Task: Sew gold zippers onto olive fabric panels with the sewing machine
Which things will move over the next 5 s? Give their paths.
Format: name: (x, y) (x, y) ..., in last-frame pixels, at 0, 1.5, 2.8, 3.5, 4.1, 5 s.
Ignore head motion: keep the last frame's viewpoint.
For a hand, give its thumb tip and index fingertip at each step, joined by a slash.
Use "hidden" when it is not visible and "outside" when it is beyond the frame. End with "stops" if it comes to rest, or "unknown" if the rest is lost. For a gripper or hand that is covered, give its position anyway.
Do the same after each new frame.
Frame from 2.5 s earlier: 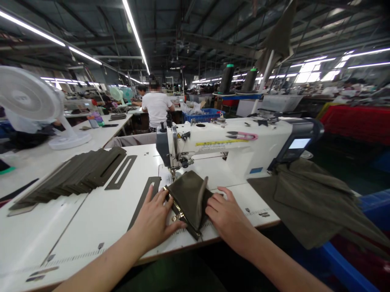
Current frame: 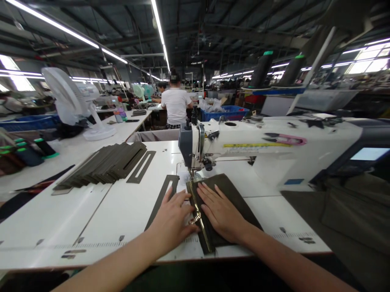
olive fabric panel with gold zipper: (221, 209) (221, 213) (226, 206) (223, 208) (218, 199) (221, 198)
olive slotted zipper frame piece: (162, 203) (180, 219) (194, 211) (198, 210) (198, 202) (200, 201)
left hand: (199, 228)/(196, 211) (176, 219)/(184, 205) (187, 200)/(197, 188) (190, 197)/(198, 194) (193, 187)/(199, 183) (194, 186)/(198, 184)
right hand: (204, 206)/(197, 191) (203, 209)/(196, 193) (196, 202)/(190, 184) (202, 203)/(194, 190) (207, 195)/(195, 182) (207, 196)/(195, 182)

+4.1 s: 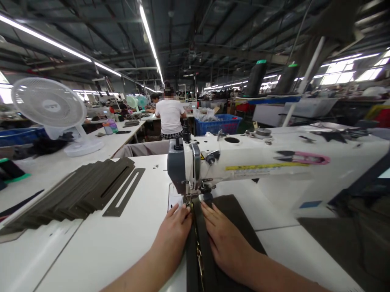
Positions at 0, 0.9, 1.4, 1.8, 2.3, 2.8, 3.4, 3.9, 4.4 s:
olive fabric panel with gold zipper: (224, 239) (228, 239) (227, 238) (226, 235) (226, 236) (230, 242) (227, 225) (221, 213) (221, 206)
olive slotted zipper frame piece: (198, 247) (201, 248) (199, 245) (198, 242) (195, 238) (198, 236) (197, 226) (195, 213) (193, 208)
left hand: (190, 221)/(198, 215) (191, 221)/(197, 216) (191, 224)/(197, 216) (190, 220)/(196, 217) (186, 216)/(193, 215) (185, 237)/(194, 232) (189, 226)/(195, 222) (188, 218)/(194, 215) (186, 221)/(194, 217)
right hand: (209, 234)/(193, 213) (209, 235)/(193, 214) (208, 235)/(192, 215) (205, 232)/(191, 213) outside/(200, 278) outside/(199, 288) (204, 262)/(198, 265) (203, 243)/(197, 246) (199, 228)/(195, 224)

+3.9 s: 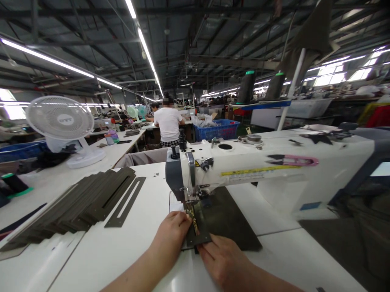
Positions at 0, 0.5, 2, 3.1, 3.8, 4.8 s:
olive fabric panel with gold zipper: (221, 219) (220, 212) (219, 211) (221, 215) (218, 205) (217, 202)
olive slotted zipper frame piece: (196, 221) (193, 216) (194, 217) (194, 218) (194, 208) (190, 212)
left hand: (188, 226)/(195, 223) (187, 229)/(195, 224) (190, 243)/(197, 247) (186, 242)/(196, 236) (186, 221)/(192, 221) (187, 217)/(189, 219)
right hand: (204, 252)/(198, 255) (199, 236)/(196, 232) (201, 209)/(200, 212) (198, 248)/(193, 251) (196, 228)/(192, 232) (199, 214)/(192, 218)

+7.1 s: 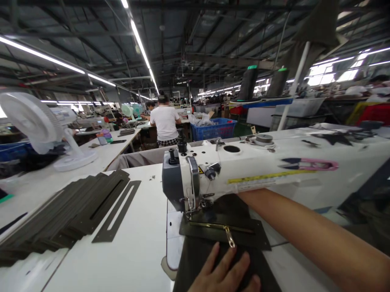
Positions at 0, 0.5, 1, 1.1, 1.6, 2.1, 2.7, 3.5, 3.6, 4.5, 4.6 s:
olive fabric panel with gold zipper: (222, 239) (221, 240) (238, 262) (235, 264) (228, 269) (228, 271) (226, 261) (225, 253) (227, 256) (207, 291) (207, 290)
olive slotted zipper frame piece: (224, 230) (221, 225) (222, 224) (213, 223) (229, 218) (228, 218) (226, 211) (227, 209) (228, 208) (218, 263) (219, 260)
left hand: (249, 291)/(259, 280) (256, 285)/(263, 269) (194, 256)/(199, 253) (186, 243)/(190, 235) (188, 239)/(193, 235) (190, 238)/(193, 235) (191, 230)/(192, 232) (185, 227)/(189, 230) (180, 223)/(185, 226) (186, 235)/(189, 236) (186, 236)/(189, 235)

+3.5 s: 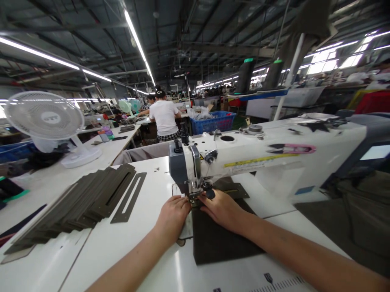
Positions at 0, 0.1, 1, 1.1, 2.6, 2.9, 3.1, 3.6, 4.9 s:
olive fabric panel with gold zipper: (223, 225) (224, 227) (208, 251) (208, 250) (226, 243) (230, 230) (226, 216) (230, 226) (239, 222)
olive slotted zipper frame piece: (224, 191) (225, 190) (217, 231) (218, 229) (214, 228) (211, 219) (212, 216) (202, 227) (211, 236)
left hand: (188, 207)/(192, 209) (185, 204)/(189, 207) (190, 213)/(193, 214) (190, 214)/(193, 214) (194, 209)/(199, 212) (192, 208)/(197, 211) (191, 208)/(197, 212) (188, 221)/(192, 227) (185, 220)/(189, 218)
right hand: (205, 206)/(200, 202) (213, 203)/(208, 203) (217, 219)/(215, 224) (218, 218)/(215, 223) outside/(178, 273) (199, 266)/(197, 254) (189, 246)/(186, 226) (223, 205)/(222, 202) (229, 197)/(227, 199)

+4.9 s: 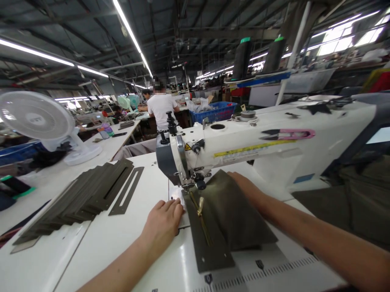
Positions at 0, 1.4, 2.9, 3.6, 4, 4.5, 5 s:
olive fabric panel with gold zipper: (232, 213) (223, 223) (228, 237) (225, 234) (228, 233) (220, 220) (222, 226)
olive slotted zipper frame piece: (204, 227) (194, 238) (196, 243) (195, 241) (198, 239) (200, 237) (195, 235)
left hand: (178, 212)/(183, 211) (184, 211)/(186, 211) (180, 209)/(184, 207) (187, 211)/(193, 206) (188, 209)/(193, 205) (185, 215)/(193, 210) (185, 223)/(193, 215)
right hand: (223, 188)/(222, 191) (224, 186)/(220, 189) (197, 210)/(189, 199) (195, 210)/(190, 197) (196, 208)/(191, 196) (197, 229)/(191, 207) outside/(193, 262)

